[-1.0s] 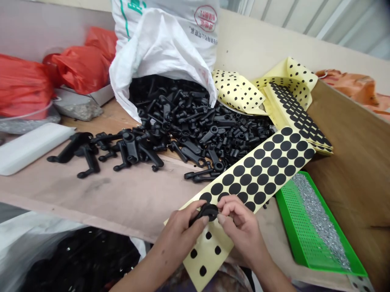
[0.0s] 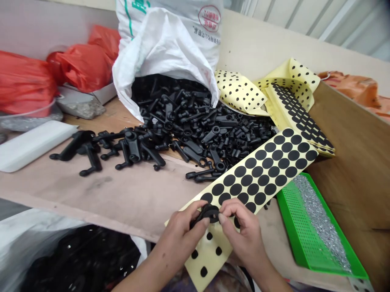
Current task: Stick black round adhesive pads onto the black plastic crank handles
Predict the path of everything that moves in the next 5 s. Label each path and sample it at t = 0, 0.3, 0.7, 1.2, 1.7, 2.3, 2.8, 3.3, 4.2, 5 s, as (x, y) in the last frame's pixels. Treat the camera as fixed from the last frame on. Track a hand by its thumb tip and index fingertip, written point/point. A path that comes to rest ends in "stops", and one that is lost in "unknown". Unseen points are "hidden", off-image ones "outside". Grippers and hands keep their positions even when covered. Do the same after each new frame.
left hand: (208, 218)/(210, 207) (207, 220)/(210, 212) (207, 222)/(211, 215) (208, 219)/(212, 212) (212, 221)/(213, 213) (207, 223)/(211, 210) (210, 223)/(211, 211) (210, 226)/(212, 215) (210, 221)/(212, 215) (208, 222)/(213, 217)
right hand: (223, 214)/(225, 223) (222, 215)/(225, 224) (222, 216)/(224, 224) (220, 229)/(220, 238) (223, 224)/(227, 231) (222, 236)/(218, 244) (222, 229)/(223, 235) (223, 228)/(224, 235) (229, 221)/(228, 222) (219, 221)/(218, 229)

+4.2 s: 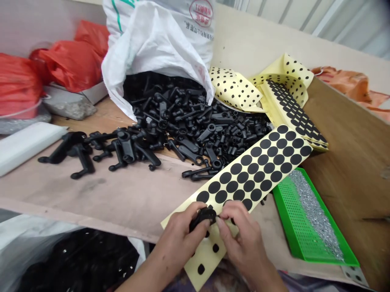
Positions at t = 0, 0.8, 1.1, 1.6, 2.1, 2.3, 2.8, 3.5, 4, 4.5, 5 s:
right hand: (225, 218)/(225, 219) (216, 218)/(215, 226) (215, 223)/(213, 234) (216, 218)/(221, 231) (214, 224)/(220, 230) (216, 222)/(221, 228) (217, 222)/(220, 229) (219, 224)/(219, 232) (221, 223)/(216, 230) (221, 228)/(212, 230) (221, 218)/(220, 226)

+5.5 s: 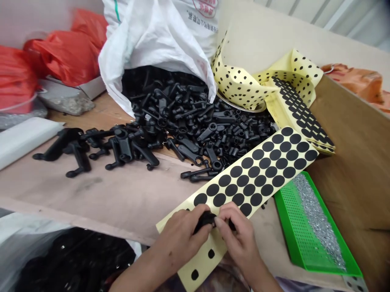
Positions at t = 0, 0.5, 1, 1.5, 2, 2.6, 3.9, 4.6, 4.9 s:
black plastic crank handle: (205, 220) (205, 218) (206, 215) (189, 218) (203, 213) (205, 231) (207, 230) (206, 220) (207, 220)
left hand: (206, 224)/(210, 213) (207, 219)/(212, 214) (212, 214)/(213, 214) (193, 202)/(196, 199) (202, 203)/(202, 193) (206, 211)/(209, 208) (195, 217)/(202, 220) (200, 219)/(208, 215) (200, 220)/(209, 220)
right hand: (219, 219)/(219, 229) (218, 215)/(222, 227) (218, 213)/(221, 225) (228, 197)/(218, 197) (215, 209)/(211, 204) (211, 213)/(216, 226) (217, 241)/(204, 240) (218, 224)/(206, 221) (214, 224)/(208, 229)

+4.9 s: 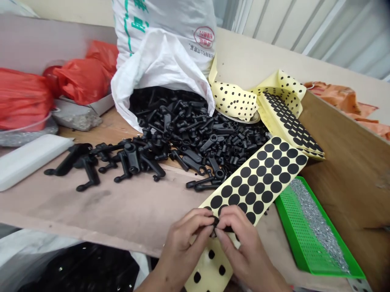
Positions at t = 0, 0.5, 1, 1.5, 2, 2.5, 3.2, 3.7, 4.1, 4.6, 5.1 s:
black plastic crank handle: (216, 226) (215, 227) (216, 226) (216, 227) (216, 227) (216, 234) (215, 232) (219, 235) (219, 237) (221, 232) (218, 224)
yellow sheet of black round adhesive pads: (243, 196) (243, 196) (243, 196) (243, 196) (243, 196) (243, 196) (243, 196) (243, 196) (243, 196) (243, 196) (228, 209)
left hand: (209, 227)/(217, 226) (208, 223)/(212, 223) (208, 227)/(215, 228) (208, 226)/(214, 227) (210, 223)/(217, 221) (210, 231)/(220, 229) (209, 228)/(216, 230) (213, 225)/(218, 232) (215, 229)/(219, 233) (212, 234)/(223, 228) (206, 214)/(212, 209)
right hand: (222, 230)/(218, 234) (227, 229)/(218, 224) (224, 231)/(218, 233) (228, 236)/(219, 231) (229, 236)/(218, 227) (226, 235)/(219, 234) (221, 233)/(217, 235) (226, 235)/(221, 239) (225, 236)/(222, 238) (223, 230)/(220, 232) (216, 233)/(213, 226)

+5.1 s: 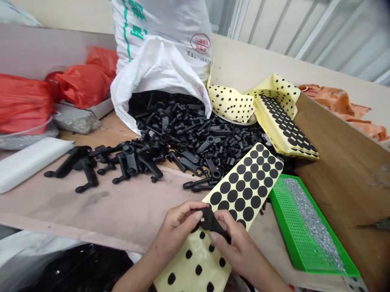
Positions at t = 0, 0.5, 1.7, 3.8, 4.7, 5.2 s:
black plastic crank handle: (213, 223) (209, 217) (209, 214) (191, 229) (188, 234) (192, 224)
left hand: (201, 213)/(208, 209) (205, 213)/(205, 198) (205, 220)/(206, 202) (119, 241)/(122, 217) (189, 232)/(195, 214) (192, 227)/(198, 211)
right hand: (211, 232)/(208, 225) (210, 225)/(206, 221) (211, 219)/(209, 220) (187, 228)/(191, 225) (192, 226)/(192, 238) (198, 219)/(201, 236)

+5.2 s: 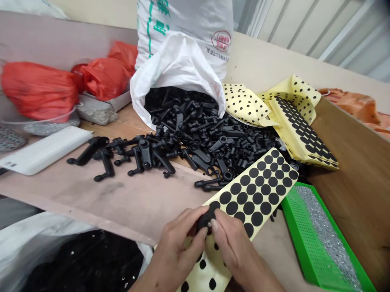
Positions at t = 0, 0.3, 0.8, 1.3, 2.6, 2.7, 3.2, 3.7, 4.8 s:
black plastic crank handle: (206, 224) (200, 232) (202, 232) (202, 229) (205, 228) (204, 228) (197, 231) (205, 230) hidden
left hand: (206, 227)/(212, 211) (202, 219)/(203, 205) (204, 217)/(204, 206) (206, 217)/(204, 210) (197, 225)/(202, 219) (196, 226)/(202, 220) (194, 229)/(201, 222) (197, 226)/(203, 220) (135, 238)/(145, 212)
right hand: (213, 220)/(214, 236) (208, 225)/(212, 239) (209, 227)/(211, 237) (208, 228)/(205, 234) (209, 233)/(200, 227) (211, 233)/(200, 227) (209, 242)/(199, 244) (208, 234)/(201, 235) (197, 241)/(188, 236)

